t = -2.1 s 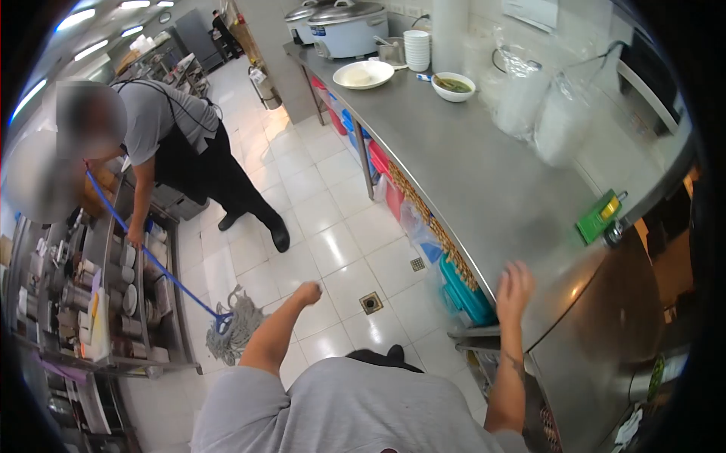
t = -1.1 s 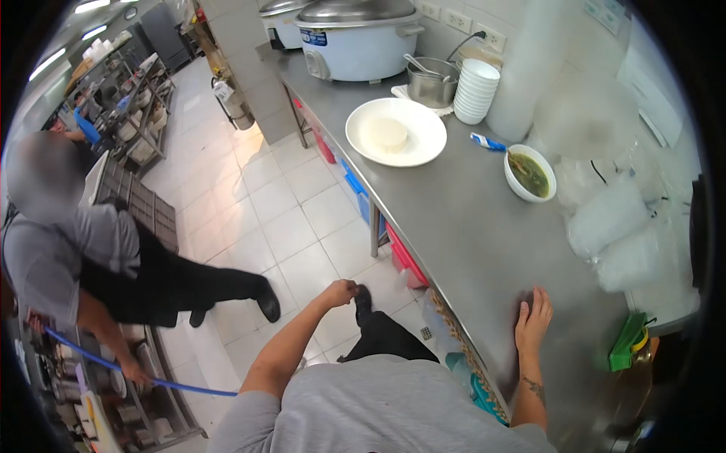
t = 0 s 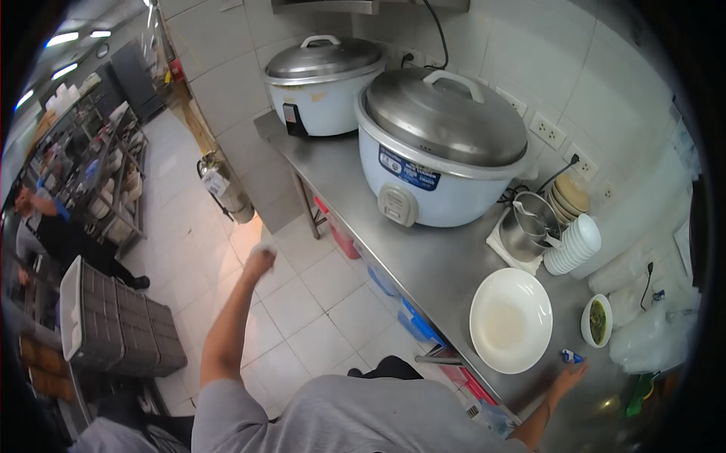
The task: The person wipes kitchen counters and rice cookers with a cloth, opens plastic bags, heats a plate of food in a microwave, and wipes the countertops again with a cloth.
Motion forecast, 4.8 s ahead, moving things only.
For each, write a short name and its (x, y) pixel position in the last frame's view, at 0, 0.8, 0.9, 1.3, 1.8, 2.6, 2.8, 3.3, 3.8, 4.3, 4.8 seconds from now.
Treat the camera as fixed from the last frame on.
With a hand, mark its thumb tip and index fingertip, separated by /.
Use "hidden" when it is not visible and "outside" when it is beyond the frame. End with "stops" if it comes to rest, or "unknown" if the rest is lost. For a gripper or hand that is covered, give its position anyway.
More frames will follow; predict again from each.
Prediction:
white bowl of noodle soup: hidden hidden hidden hidden outside outside outside outside outside (445, 149) (519, 349)
left hand: (275, 260)/(273, 264) outside outside outside outside outside outside outside outside (399, 95)/(414, 99) (509, 288)/(498, 291)
right hand: (574, 362)/(585, 356) (459, 43)/(449, 38) (415, 11)/(410, 9) outside outside outside outside outside (321, 7)/(329, 22) (437, 172)/(467, 173) (502, 380)/(519, 378)

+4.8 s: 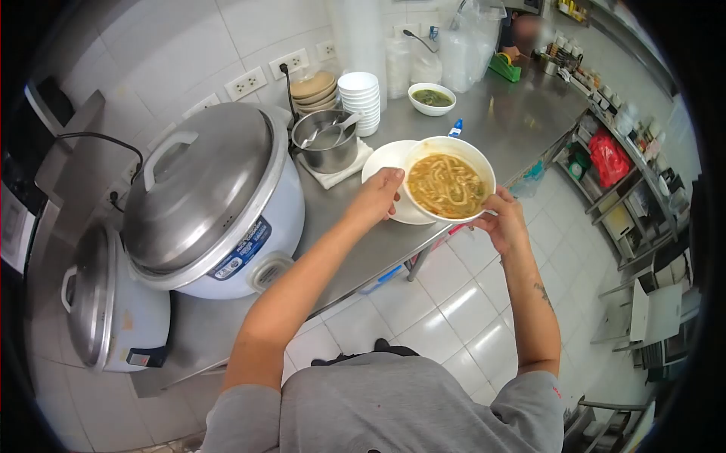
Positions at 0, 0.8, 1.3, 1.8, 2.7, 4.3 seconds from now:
white bowl of noodle soup: (449, 180) (485, 131) stops
white plate of rice: (389, 170) (409, 180) (373, 201) (49, 345) (13, 232) hidden
left hand: (398, 177)/(392, 190) (389, 198)/(397, 216) (343, 229)/(355, 248) (48, 344)/(73, 347) unknown
right hand: (486, 200)/(483, 184) (493, 157)/(494, 161) (471, 198)/(453, 192) (85, 253)/(87, 252) unknown

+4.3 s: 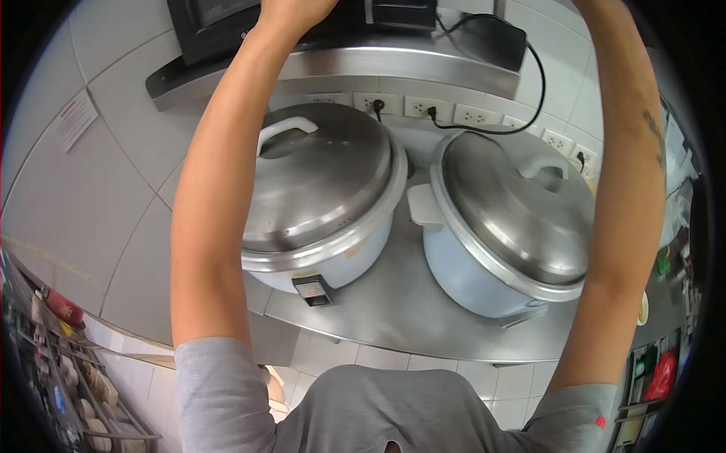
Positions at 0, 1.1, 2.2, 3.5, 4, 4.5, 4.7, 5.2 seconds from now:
white bowl of noodle soup: (643, 308) (643, 308) (643, 308) (640, 307) (651, 313) (662, 295) (664, 284) (673, 272)

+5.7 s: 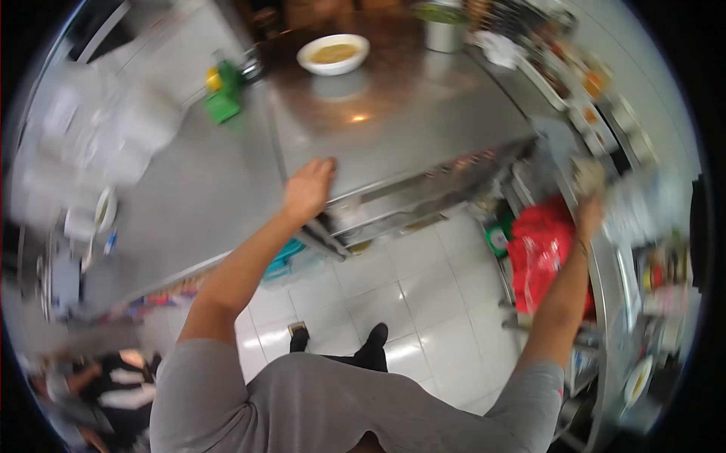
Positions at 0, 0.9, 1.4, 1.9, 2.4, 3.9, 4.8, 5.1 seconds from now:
beige cleaning cloth: (588, 177) (167, 216) (128, 261) (131, 242) (102, 278) (76, 321) (24, 286) (25, 293)
small blue and white tube: (110, 242) (110, 242) (110, 242) (110, 242) (120, 219) (112, 216) stops
left hand: (332, 175)/(333, 164) (197, 363)/(199, 364) (123, 289)/(120, 281) (141, 256)/(133, 236) (109, 279)/(102, 271) (78, 321)/(75, 319) (20, 287)/(20, 281) (21, 292)/(22, 289)
right hand: (582, 196)/(593, 192) (166, 245)/(166, 220) (126, 249)/(129, 228) (99, 261)/(94, 259) (121, 222)/(115, 215) (95, 257)/(92, 246) (32, 286)/(29, 286) (26, 295)/(24, 296)

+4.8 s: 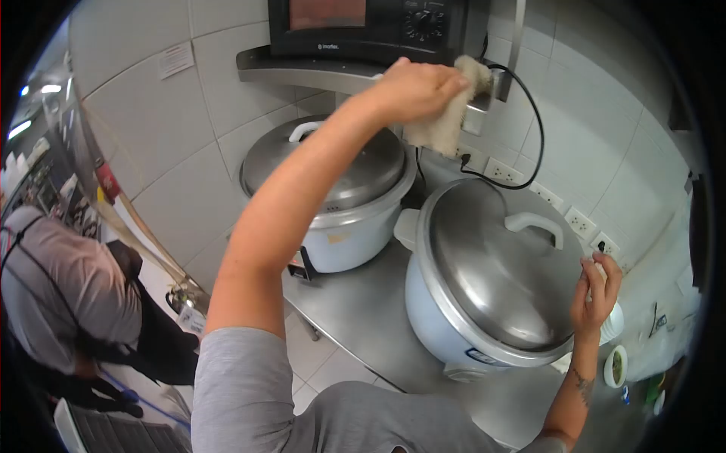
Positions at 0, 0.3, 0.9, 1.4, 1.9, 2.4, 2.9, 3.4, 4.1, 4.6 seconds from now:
beige cleaning cloth: (451, 108) (301, 73) (283, 102) (343, 176) (343, 187) (366, 288) (375, 320) (382, 345) (309, 302) (402, 302)
left hand: (459, 83)/(450, 79) (303, 54)/(304, 54) (274, 86)/(273, 87) (342, 169)/(359, 165) (357, 179)/(366, 167) (360, 301)/(366, 277) (407, 263)/(411, 248) (363, 353)/(383, 350) (304, 301)/(310, 289) (408, 275)/(421, 272)
right hand: (592, 274)/(593, 259) (553, 213)/(545, 189) (474, 84)/(502, 78) (485, 93)/(511, 74) (484, 90)/(514, 70) (602, 296)/(602, 270) (500, 408)/(506, 408) (502, 408)/(505, 408) (506, 411)/(506, 411) (507, 412)/(506, 412)

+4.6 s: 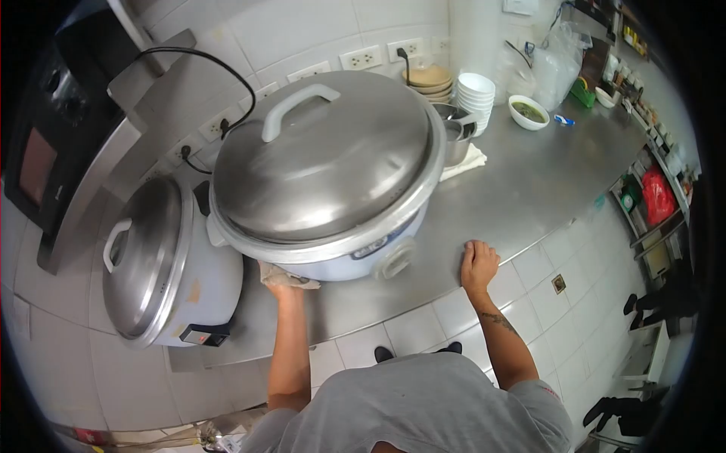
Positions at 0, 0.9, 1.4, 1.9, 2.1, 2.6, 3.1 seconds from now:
beige cleaning cloth: (286, 275) (517, 240) (529, 226) (580, 191) (593, 182) (617, 165) (630, 164)
left hand: (264, 255)/(272, 240) (512, 265)/(522, 237) (537, 250)/(535, 221) (588, 210)/(587, 188) (598, 196)/(598, 181) (620, 174)/(620, 163) (628, 160)/(632, 157)
right hand: (470, 244)/(471, 244) (560, 304)/(554, 304) (558, 297)/(553, 298) (581, 245)/(580, 242) (598, 265)/(598, 262) (610, 293)/(609, 292) (629, 256)/(627, 256)

